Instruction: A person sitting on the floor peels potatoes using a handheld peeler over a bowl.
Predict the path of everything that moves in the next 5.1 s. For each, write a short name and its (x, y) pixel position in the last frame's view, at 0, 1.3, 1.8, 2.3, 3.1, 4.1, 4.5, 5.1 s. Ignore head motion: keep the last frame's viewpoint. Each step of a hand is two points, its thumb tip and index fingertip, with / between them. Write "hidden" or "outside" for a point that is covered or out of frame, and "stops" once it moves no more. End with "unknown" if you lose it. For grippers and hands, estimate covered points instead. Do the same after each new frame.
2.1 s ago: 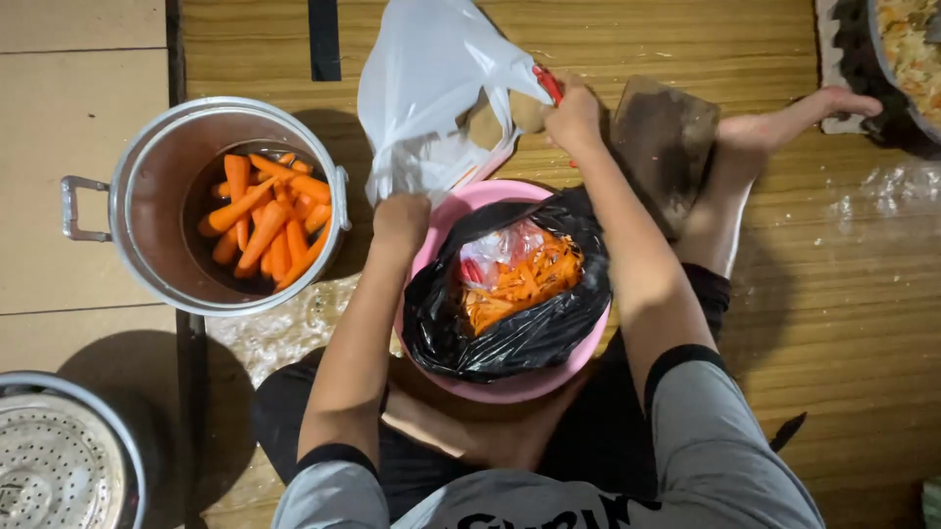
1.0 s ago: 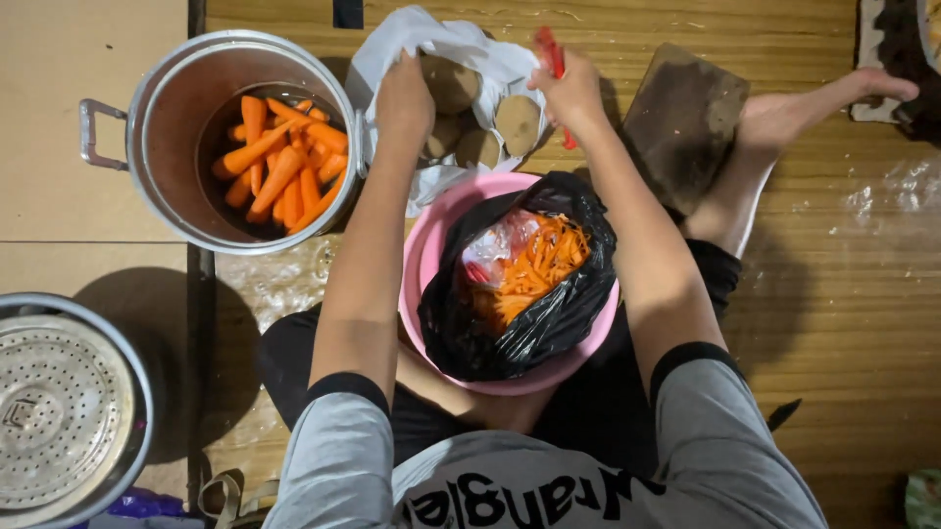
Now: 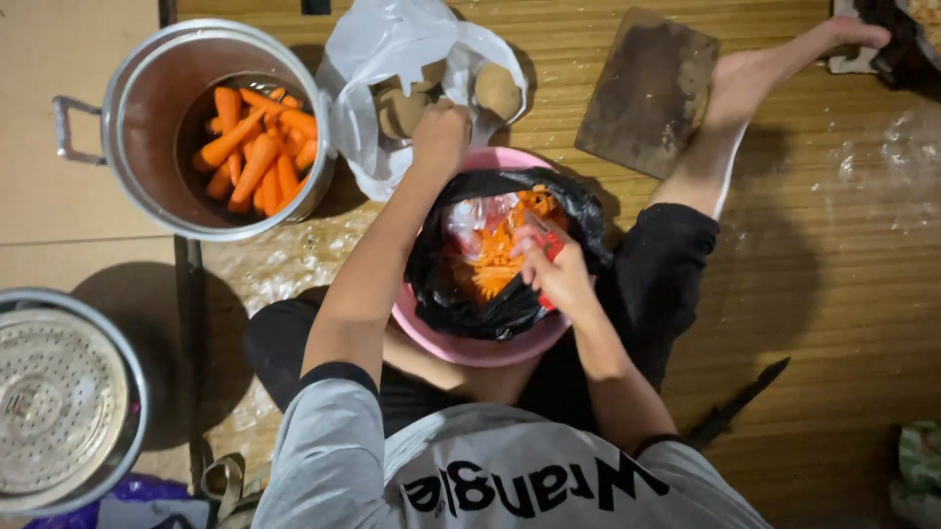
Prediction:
red vegetable peeler: (550, 253) (550, 279) (529, 253) (516, 254) (503, 261) (488, 263) (501, 247) (499, 247)
potato: (497, 91) (473, 211) (461, 275) (466, 258) (476, 250) (476, 253) (479, 252) (482, 243)
left hand: (465, 125)/(465, 121) (496, 240)/(448, 200) (484, 299)/(443, 265) (475, 283)/(444, 249) (472, 285)/(453, 245) (454, 291)/(447, 241) (452, 291)/(449, 242) (447, 277)/(451, 230)
right hand: (526, 241)/(521, 238) (530, 267)/(523, 263) (511, 250)/(510, 242) (506, 247)/(502, 225) (509, 235)/(512, 262) (476, 235)/(496, 256) (501, 220)/(517, 234) (499, 222)/(500, 216)

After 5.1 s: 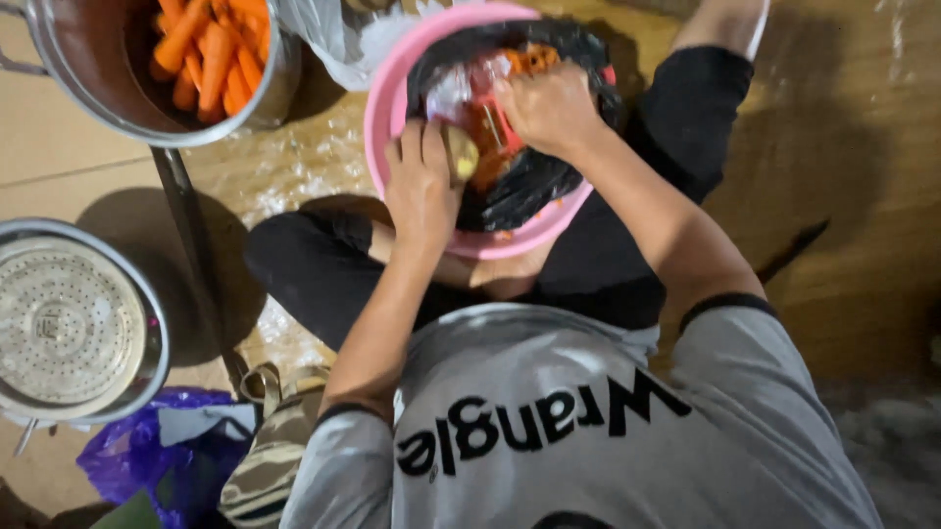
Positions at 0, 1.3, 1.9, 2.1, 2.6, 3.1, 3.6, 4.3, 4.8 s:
red vegetable peeler: (509, 121) (487, 135) (485, 137) (514, 119) (487, 154) (499, 129) (518, 120) (505, 125) (501, 136)
left hand: (448, 175)/(437, 115) (460, 183)/(435, 126) (450, 170)/(439, 128) (461, 182)/(439, 128) (473, 183)/(444, 132) (464, 186)/(439, 133) (473, 186)/(436, 137) (475, 194)/(442, 149) (466, 198)/(435, 158)
right hand: (504, 85)/(505, 73) (480, 96)/(501, 118) (475, 100)/(500, 119) (512, 86)/(522, 91) (475, 114)/(499, 128) (498, 94)/(521, 114) (523, 81)/(546, 107) (506, 88)/(524, 118) (498, 94)/(518, 125)

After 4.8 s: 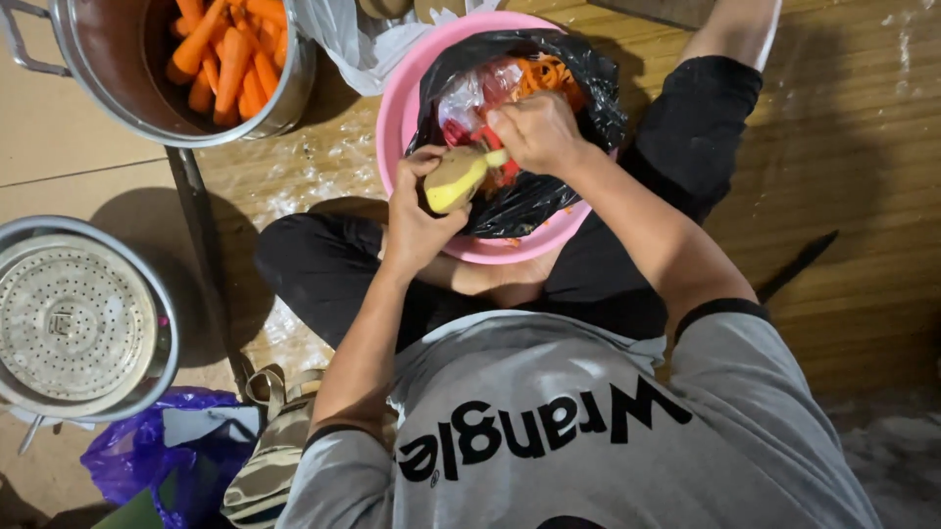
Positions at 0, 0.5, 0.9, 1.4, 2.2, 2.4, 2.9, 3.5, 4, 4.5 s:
red vegetable peeler: (500, 151) (495, 151) (485, 164) (485, 168) (486, 158) (484, 162) (507, 139) (505, 144) (501, 145) (472, 168)
left hand: (465, 209)/(437, 170) (485, 201)/(447, 147) (485, 201)/(461, 147) (477, 202)/(458, 144) (492, 200)/(444, 124) (484, 198)/(449, 143) (475, 211)/(445, 153) (464, 210)/(442, 149) (460, 211)/(433, 139) (483, 205)/(444, 136)
right hand: (497, 112)/(516, 141) (484, 118)/(501, 152) (475, 132)/(508, 149) (478, 134)/(507, 151) (476, 110)/(496, 152) (479, 121)/(499, 139) (517, 108)/(533, 123) (506, 105)/(529, 132) (501, 105)/(520, 134) (460, 140)/(494, 153)

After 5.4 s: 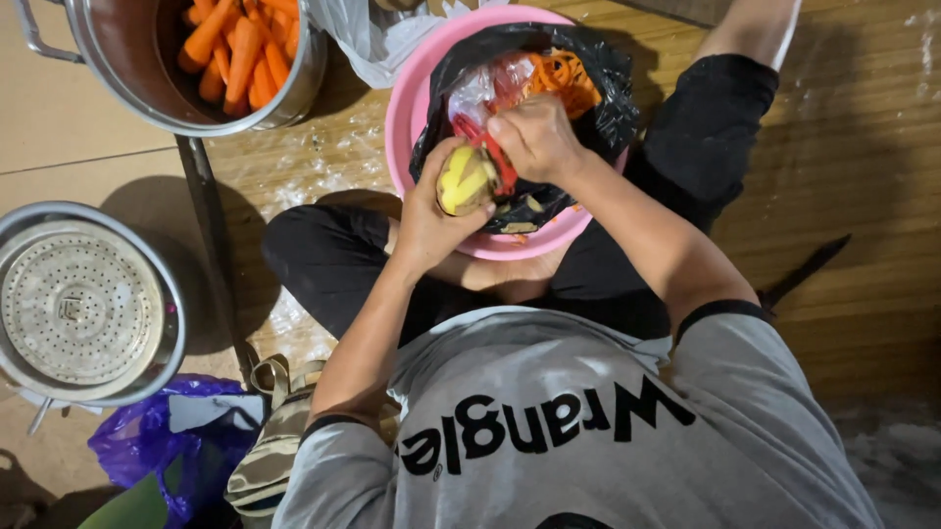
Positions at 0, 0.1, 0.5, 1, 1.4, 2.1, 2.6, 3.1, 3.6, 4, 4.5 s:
red vegetable peeler: (496, 154) (505, 139) (484, 156) (491, 157) (488, 152) (516, 136) (505, 148) (499, 153) (489, 163) (497, 137) (478, 151)
potato: (465, 181) (463, 187) (461, 177) (458, 180) (456, 185) (453, 182) (446, 171) (449, 169) (463, 175) (458, 175) (453, 170)
left hand: (487, 213)/(461, 143) (483, 222)/(459, 151) (480, 203)/(456, 133) (471, 207)/(452, 137) (476, 210)/(455, 144) (485, 207)/(445, 139) (478, 197)/(433, 129) (480, 196)/(444, 125) (483, 210)/(450, 143) (470, 203)/(442, 139) (473, 202)/(445, 135)
right hand: (498, 119)/(521, 149) (512, 109)/(529, 139) (478, 122)/(493, 131) (485, 118)/(507, 142) (487, 115)/(510, 146) (518, 112)/(543, 136) (512, 121)/(530, 151) (497, 109)/(517, 150) (465, 149)/(500, 158) (503, 107)/(535, 139) (480, 121)/(503, 148)

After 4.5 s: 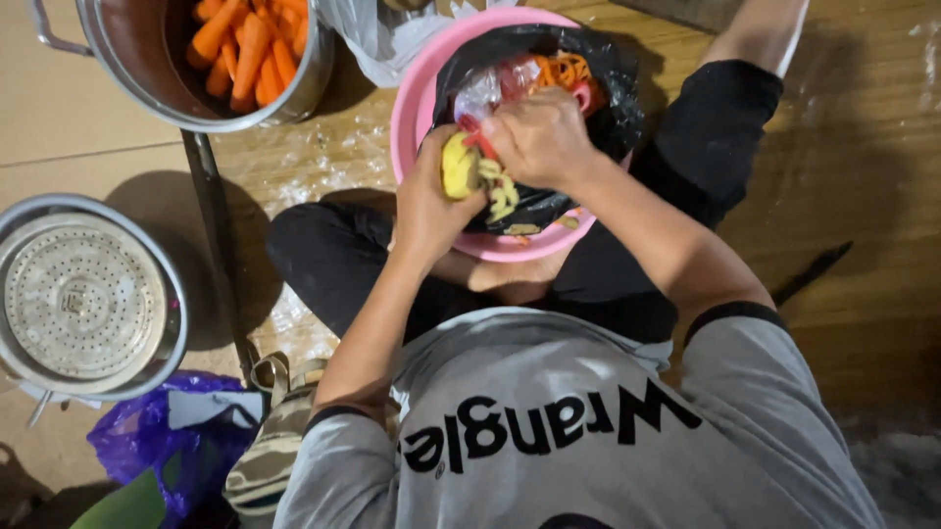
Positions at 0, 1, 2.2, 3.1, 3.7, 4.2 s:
red vegetable peeler: (487, 145) (492, 159) (514, 141) stops
potato: (460, 165) (464, 165) (455, 169) (455, 172) (435, 163) (431, 157)
left hand: (481, 198)/(453, 129) (476, 193)/(445, 127) (479, 191)/(439, 133) (479, 194)/(439, 138) (474, 192)/(414, 131) (457, 177)/(406, 128)
right hand: (490, 115)/(513, 143) (480, 116)/(505, 135) (520, 100)/(537, 133) (512, 111)/(526, 114) (517, 104)/(542, 136) (520, 103)/(540, 135)

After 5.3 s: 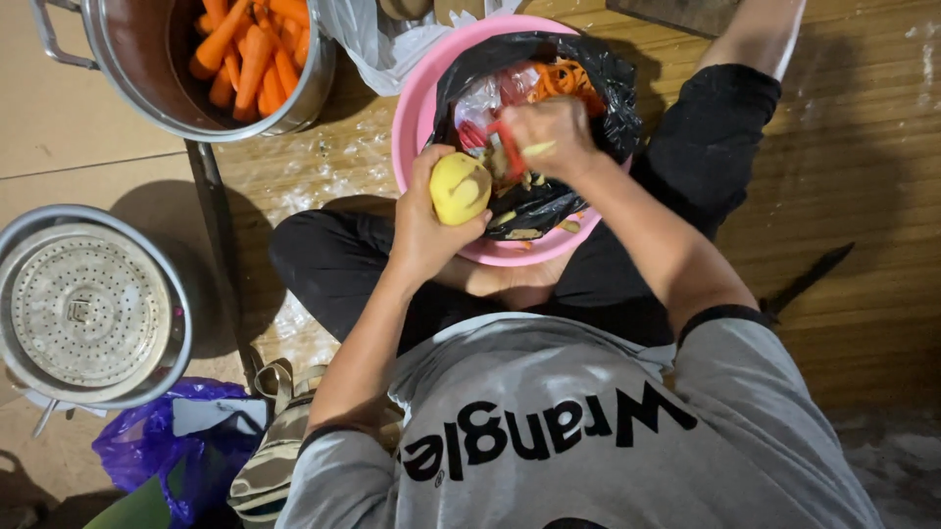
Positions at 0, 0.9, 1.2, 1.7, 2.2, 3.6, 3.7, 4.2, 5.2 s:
red vegetable peeler: (509, 150) (489, 165) (511, 140) (494, 160) (493, 165) (532, 161) (525, 163) (506, 184) (510, 146)
potato: (459, 188) (452, 183) (449, 177) (456, 176) (450, 178) (457, 174) (457, 166) (450, 169) (461, 190)
left hand: (482, 220)/(449, 150) (475, 208)/(445, 143) (475, 206)/(432, 142) (477, 207)/(444, 138) (471, 215)/(436, 142) (461, 190)/(426, 126) (454, 172)/(420, 117) (491, 205)/(433, 124) (483, 221)/(451, 146)
right hand: (508, 111)/(517, 126) (485, 119)/(504, 144) (518, 108)/(537, 139) (493, 117)/(508, 133) (491, 119)/(509, 141) (512, 116)/(513, 139) (520, 112)/(507, 145) (496, 129)/(507, 179) (505, 107)/(529, 141)

